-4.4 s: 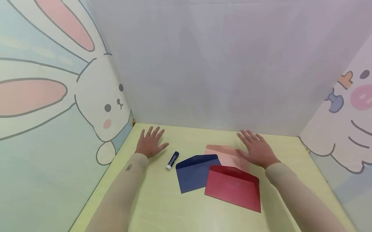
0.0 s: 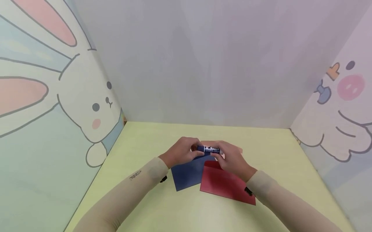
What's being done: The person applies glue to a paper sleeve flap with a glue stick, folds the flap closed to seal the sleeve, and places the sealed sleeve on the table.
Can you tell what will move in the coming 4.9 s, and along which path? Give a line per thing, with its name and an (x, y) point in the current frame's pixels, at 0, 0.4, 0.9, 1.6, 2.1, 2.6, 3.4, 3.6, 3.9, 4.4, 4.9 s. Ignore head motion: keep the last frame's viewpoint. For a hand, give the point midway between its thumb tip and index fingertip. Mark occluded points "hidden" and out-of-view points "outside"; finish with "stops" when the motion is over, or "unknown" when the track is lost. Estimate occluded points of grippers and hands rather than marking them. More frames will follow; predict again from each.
blue and white glue stick: (211, 150) (212, 148) (226, 142) (234, 139) (233, 139) (233, 135) (225, 135) (220, 135) (213, 137) stops
dark blue glue stick cap: (201, 148) (198, 146) (180, 140) (157, 144) stops
left hand: (203, 154) (202, 152) (182, 147) (156, 151) (158, 148) (157, 147) (164, 142) (189, 142) (213, 146) (212, 151) (211, 150)
right hand: (211, 153) (211, 150) (227, 146) (235, 143) (233, 142) (230, 140) (223, 137) (218, 138) (211, 138) stops

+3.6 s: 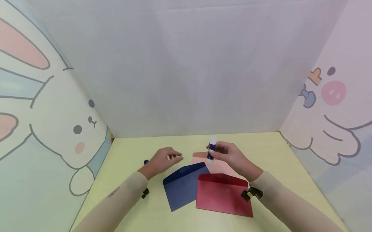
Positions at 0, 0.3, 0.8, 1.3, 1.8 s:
blue and white glue stick: (212, 150) (204, 152) stops
left hand: (181, 158) (205, 162) (205, 168) (204, 166) (206, 162)
right hand: (210, 153) (202, 154) stops

